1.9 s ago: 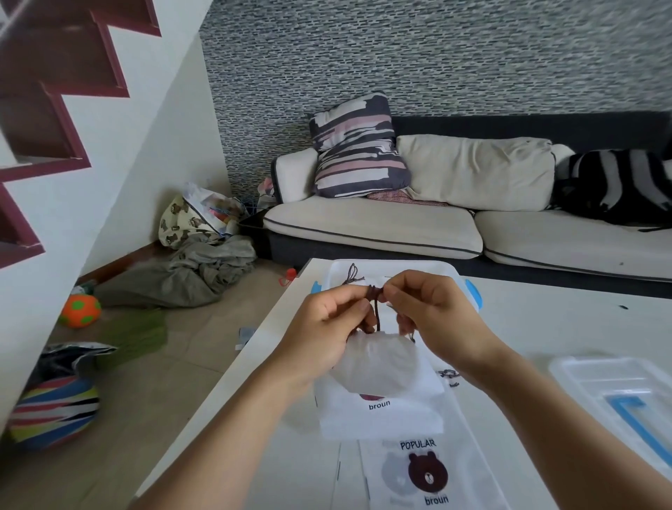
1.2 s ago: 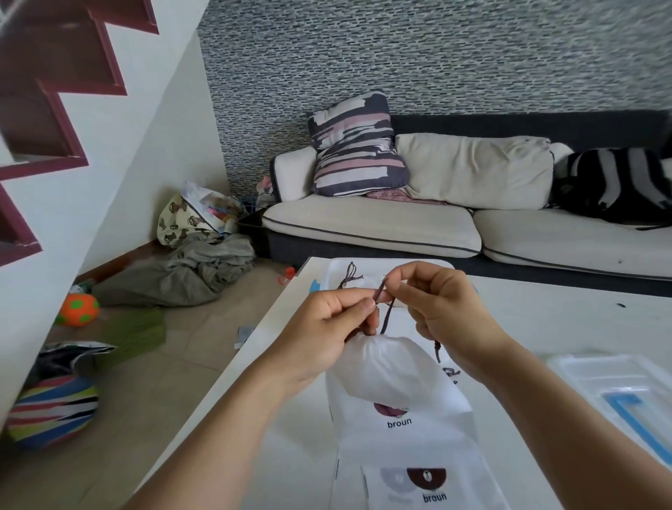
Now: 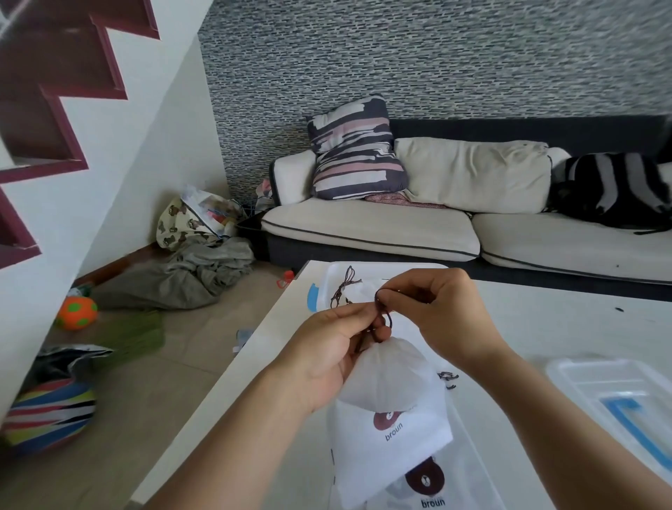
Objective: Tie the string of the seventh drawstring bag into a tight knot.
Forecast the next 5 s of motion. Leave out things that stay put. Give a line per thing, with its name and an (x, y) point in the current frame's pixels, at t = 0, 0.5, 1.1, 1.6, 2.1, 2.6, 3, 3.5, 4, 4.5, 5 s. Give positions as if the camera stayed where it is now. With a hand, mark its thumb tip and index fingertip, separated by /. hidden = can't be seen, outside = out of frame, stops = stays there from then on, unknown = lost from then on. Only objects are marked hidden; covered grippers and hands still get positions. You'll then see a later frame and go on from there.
white drawstring bag with bear print: (388, 410) (389, 411) (379, 373) (371, 389) (372, 387) (367, 392) (368, 388) (372, 383) (378, 389) (401, 409) (404, 395)
left hand: (380, 310)/(393, 314) (383, 308)/(393, 325) (351, 298)/(366, 303) (364, 297)/(382, 316) (364, 295)/(378, 307) (367, 299)/(382, 318) (356, 290)/(374, 308) (371, 295)/(384, 303) (367, 297)/(378, 313) (370, 297)/(370, 322) (359, 290)/(369, 315)
right hand: (385, 296)/(381, 300) (388, 296)/(383, 299) (389, 302)/(388, 306) (376, 301)/(373, 315) (382, 312)/(375, 314) (389, 291)/(381, 305) (380, 316)/(381, 319) (376, 320)/(369, 321) (363, 326)/(378, 317) (374, 323)/(370, 331) (381, 313)/(383, 328)

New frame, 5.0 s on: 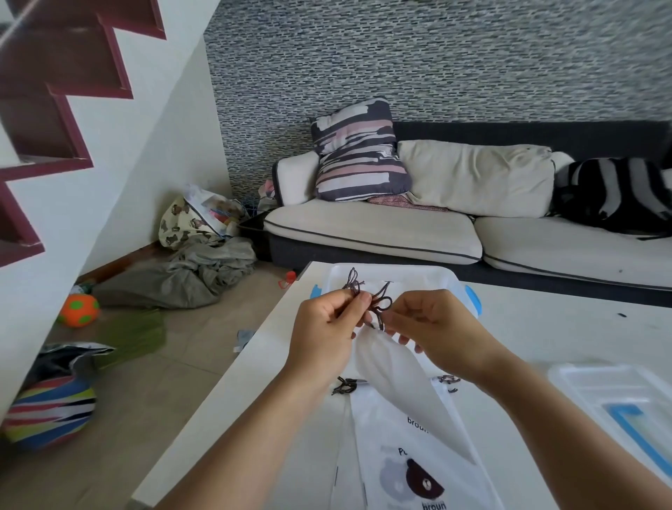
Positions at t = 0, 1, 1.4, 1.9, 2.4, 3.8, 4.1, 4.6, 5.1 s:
white drawstring bag with bear print: (407, 397) (378, 376) (372, 387) (374, 401) (379, 415) (397, 405) (403, 405) (381, 380) (375, 381)
left hand: (363, 292)/(373, 317) (364, 296)/(377, 309) (370, 294)/(384, 302) (374, 291)/(386, 298) (375, 292)/(388, 293) (379, 287)/(390, 298) (378, 291)/(391, 295) (379, 299)/(378, 284) (372, 298)/(376, 305)
right hand: (385, 315)/(387, 330) (368, 321)/(379, 315) (374, 316)/(374, 320) (375, 309)/(372, 308) (373, 319)/(365, 322) (394, 283)/(390, 301) (397, 278)/(393, 289) (380, 319)/(380, 327) (387, 295)/(382, 320)

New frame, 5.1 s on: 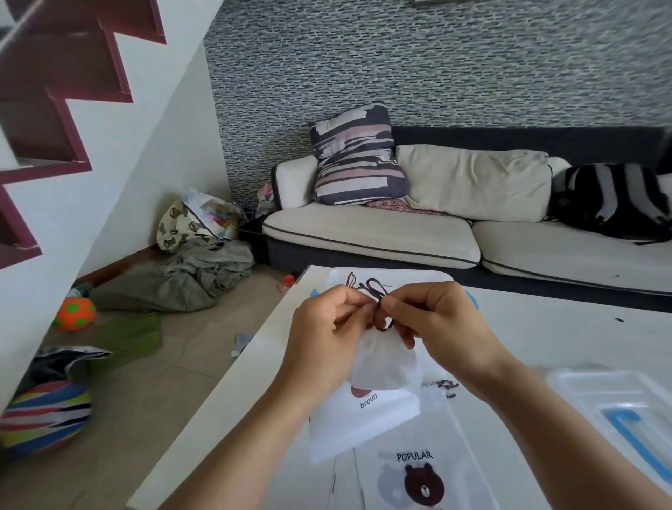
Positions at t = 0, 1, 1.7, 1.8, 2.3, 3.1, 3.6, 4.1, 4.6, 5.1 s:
white drawstring bag with bear print: (373, 387) (433, 415) (400, 411) (401, 412) (418, 398) (425, 421) (399, 397) (389, 399) (416, 380) (407, 406)
left hand: (370, 304)/(375, 310) (381, 310)/(394, 322) (379, 305)/(351, 281) (380, 309)/(372, 275) (389, 318)/(393, 301) (374, 314)/(374, 299) (375, 302)/(384, 305) (367, 300)/(371, 295) (354, 296)/(362, 297) (348, 289)/(354, 290)
right hand: (385, 301)/(380, 326) (386, 298)/(394, 327) (383, 299)/(383, 330) (382, 299)/(386, 331) (386, 301)/(394, 331) (385, 309)/(377, 314) (378, 311)/(383, 324) (392, 325)/(377, 309) (411, 304)/(390, 292) (405, 310)/(391, 275)

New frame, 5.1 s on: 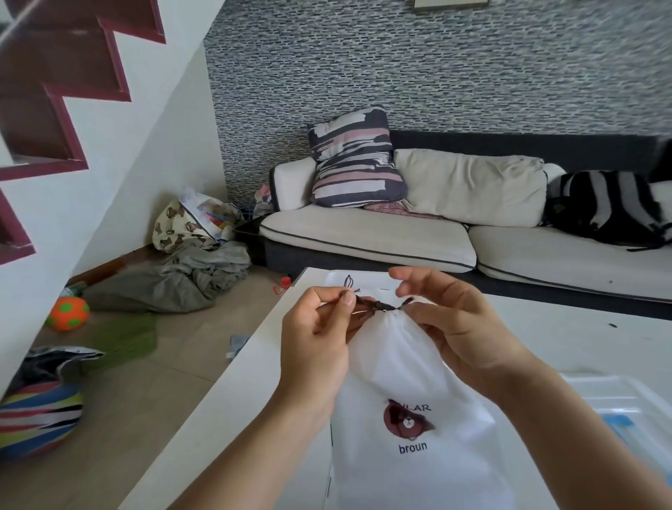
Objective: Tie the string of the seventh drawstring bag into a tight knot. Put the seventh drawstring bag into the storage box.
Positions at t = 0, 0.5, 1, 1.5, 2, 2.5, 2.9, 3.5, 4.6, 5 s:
white drawstring bag with bear print: (404, 410) (393, 377) (400, 424) (400, 419) (420, 376) (435, 368) (390, 359) (364, 292) (369, 301) (369, 301)
white drawstring bag with bear print: (420, 484) (420, 484) (420, 484) (420, 484) (420, 484) (420, 484) (420, 484) (420, 484) (399, 480) (360, 419)
left hand: (347, 293)/(352, 294) (332, 290)/(339, 289) (331, 290)/(338, 290) (329, 285)/(337, 287) (320, 284)/(327, 286) (335, 288)/(346, 293) (355, 313)/(352, 291) (338, 333)/(333, 310) (341, 391)/(315, 359) (326, 281)/(330, 303)
right hand: (402, 314)/(389, 279) (388, 319)/(385, 305) (358, 343)/(350, 334) (354, 336)/(346, 338) (395, 296)/(397, 310) (405, 287)/(401, 299) (385, 309)/(386, 286) (392, 288)/(374, 280) (385, 372)/(391, 375) (384, 301)/(411, 315)

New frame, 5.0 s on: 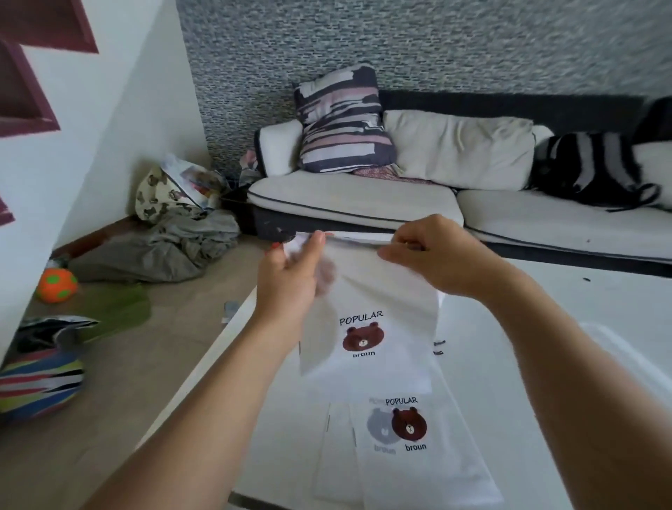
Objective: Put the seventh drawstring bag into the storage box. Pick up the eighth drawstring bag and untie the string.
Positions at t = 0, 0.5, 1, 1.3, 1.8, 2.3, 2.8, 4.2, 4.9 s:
white drawstring bag with bear print: (364, 321) (383, 328) (388, 298) (389, 296) (375, 328) (385, 339) (379, 332) (368, 332) (367, 345)
left hand: (322, 234)/(325, 255) (289, 213)/(324, 237) (267, 234)/(300, 242) (205, 230)/(217, 246) (332, 230)/(344, 242) (336, 221)/(359, 245) (376, 222)/(377, 253) (348, 228)/(371, 231) (353, 224)/(382, 239)
right hand: (377, 252)/(403, 264) (413, 219)/(424, 255) (458, 207)/(464, 235) (487, 208)/(500, 234) (378, 226)/(371, 235) (390, 224)/(377, 208) (377, 221)/(371, 212) (354, 291)/(350, 273) (367, 251)/(378, 263)

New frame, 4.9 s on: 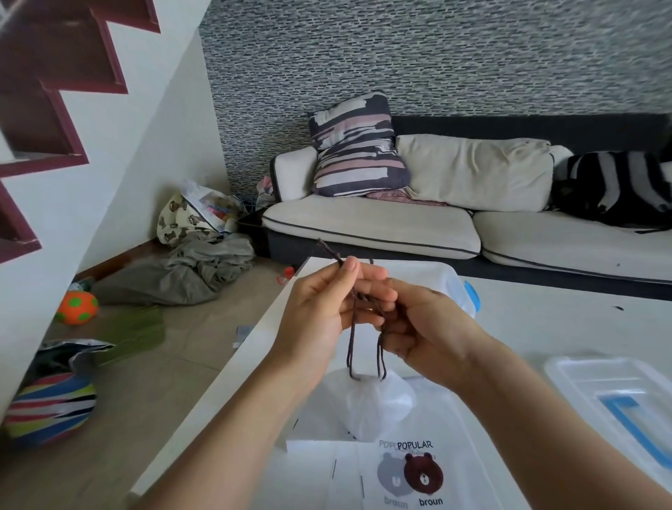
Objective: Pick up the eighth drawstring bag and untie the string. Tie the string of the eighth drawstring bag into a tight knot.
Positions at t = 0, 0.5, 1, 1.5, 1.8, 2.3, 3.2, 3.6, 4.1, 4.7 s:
white drawstring bag with bear print: (362, 407) (384, 333) (393, 393) (388, 358) (387, 382) (381, 379) (386, 398) (376, 392) (366, 403) (378, 390)
left hand: (355, 260)/(386, 275) (250, 255)/(259, 278) (288, 259)/(292, 288) (366, 303)/(348, 333) (352, 308)/(338, 334) (359, 297)/(368, 324) (367, 302)/(359, 341) (367, 309)/(384, 324) (366, 314)/(381, 324) (371, 323)/(380, 324)
right hand: (372, 285)/(383, 301) (454, 261)/(452, 273) (365, 356)/(390, 357) (363, 331)/(390, 339) (378, 300)/(405, 329) (372, 326)/(379, 344) (367, 324)/(360, 317) (382, 297)/(384, 307) (377, 304)/(368, 304) (386, 297)/(374, 296)

